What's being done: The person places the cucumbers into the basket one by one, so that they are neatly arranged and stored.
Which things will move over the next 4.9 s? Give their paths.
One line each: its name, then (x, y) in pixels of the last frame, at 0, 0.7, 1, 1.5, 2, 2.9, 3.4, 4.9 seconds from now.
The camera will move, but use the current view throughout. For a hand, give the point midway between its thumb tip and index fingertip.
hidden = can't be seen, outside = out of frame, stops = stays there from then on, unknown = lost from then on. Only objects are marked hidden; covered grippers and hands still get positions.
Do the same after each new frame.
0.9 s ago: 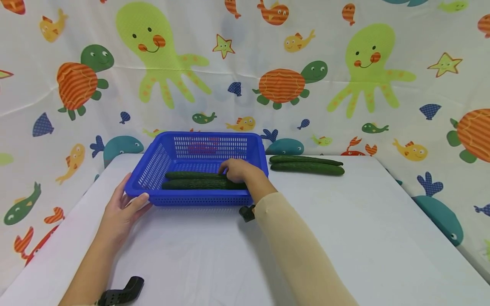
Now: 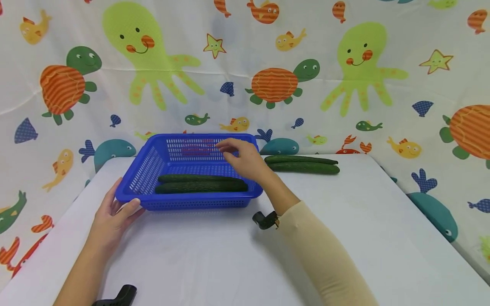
dark green cucumber: (303, 167) (303, 167) (303, 167) (303, 167) (303, 167) (301, 172) (300, 173) (306, 149)
right hand: (215, 150) (252, 143) (273, 142) (300, 142) (327, 156) (319, 173) (317, 177) (322, 157)

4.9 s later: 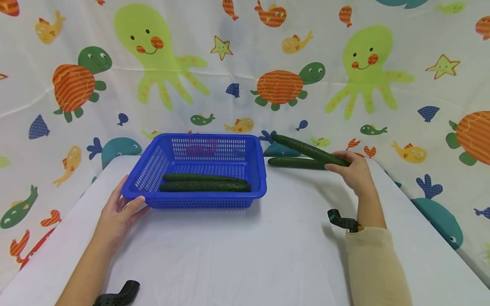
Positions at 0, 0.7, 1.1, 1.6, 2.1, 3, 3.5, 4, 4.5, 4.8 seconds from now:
dark green cucumber: (310, 150) (296, 140) (284, 134) (257, 135) (231, 139) (209, 160) (205, 164) (202, 170) (205, 168) (208, 168)
right hand: (326, 159) (312, 150) (302, 143) (275, 142) (250, 144) (218, 161) (214, 162) (216, 170) (219, 166) (223, 169)

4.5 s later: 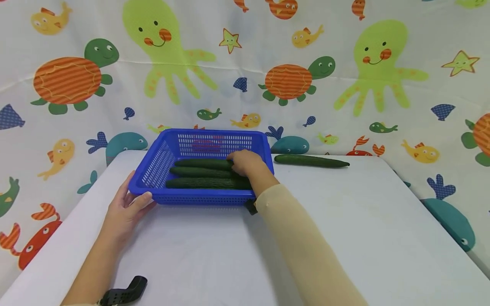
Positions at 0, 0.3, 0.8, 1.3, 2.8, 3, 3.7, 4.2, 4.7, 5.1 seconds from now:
dark green cucumber: (311, 161) (311, 161) (311, 161) (311, 161) (311, 161) (309, 161) (307, 164) (307, 166) (315, 150) (312, 142)
right hand: (225, 163) (230, 165) (233, 167) (234, 148) (325, 159) (323, 162) (322, 166) (320, 170) (326, 159) (325, 152)

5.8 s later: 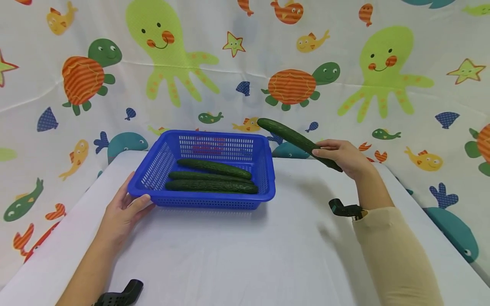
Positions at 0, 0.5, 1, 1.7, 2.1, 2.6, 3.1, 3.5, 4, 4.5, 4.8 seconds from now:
dark green cucumber: (300, 142) (281, 137) (259, 136) (240, 140) (231, 140) (222, 150) (216, 153) (212, 157) stops
right hand: (309, 149) (292, 144) (271, 144) (251, 143) (241, 141) (230, 150) (223, 152) (228, 155) (221, 165) (217, 164) (216, 159)

